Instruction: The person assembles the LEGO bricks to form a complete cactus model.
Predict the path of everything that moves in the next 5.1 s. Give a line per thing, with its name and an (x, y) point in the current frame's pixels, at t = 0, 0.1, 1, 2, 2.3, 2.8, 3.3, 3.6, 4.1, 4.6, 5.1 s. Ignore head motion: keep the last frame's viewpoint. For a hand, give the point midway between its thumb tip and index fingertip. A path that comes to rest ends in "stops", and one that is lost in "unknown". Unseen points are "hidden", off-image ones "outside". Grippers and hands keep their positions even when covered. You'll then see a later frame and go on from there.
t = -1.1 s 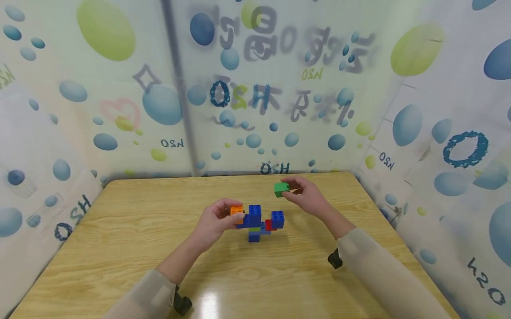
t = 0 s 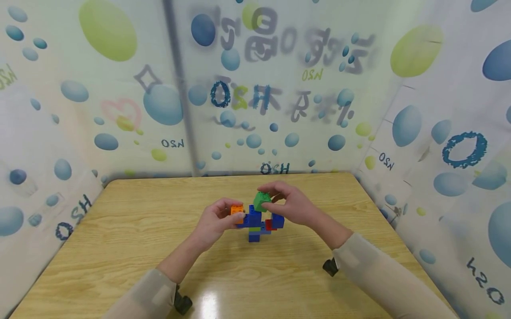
right hand: (254, 199) (253, 199) (246, 198) (245, 201) (245, 201) (245, 201) (245, 201) (245, 200) (270, 201) (272, 219) (270, 221)

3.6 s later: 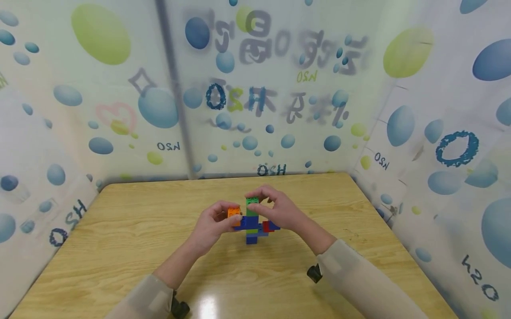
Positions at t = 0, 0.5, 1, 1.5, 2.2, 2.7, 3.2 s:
green LEGO brick: (252, 206) (252, 206) (253, 206) (252, 203) (253, 192) stops
right hand: (242, 202) (266, 203) (269, 220) (267, 222) (267, 217) stops

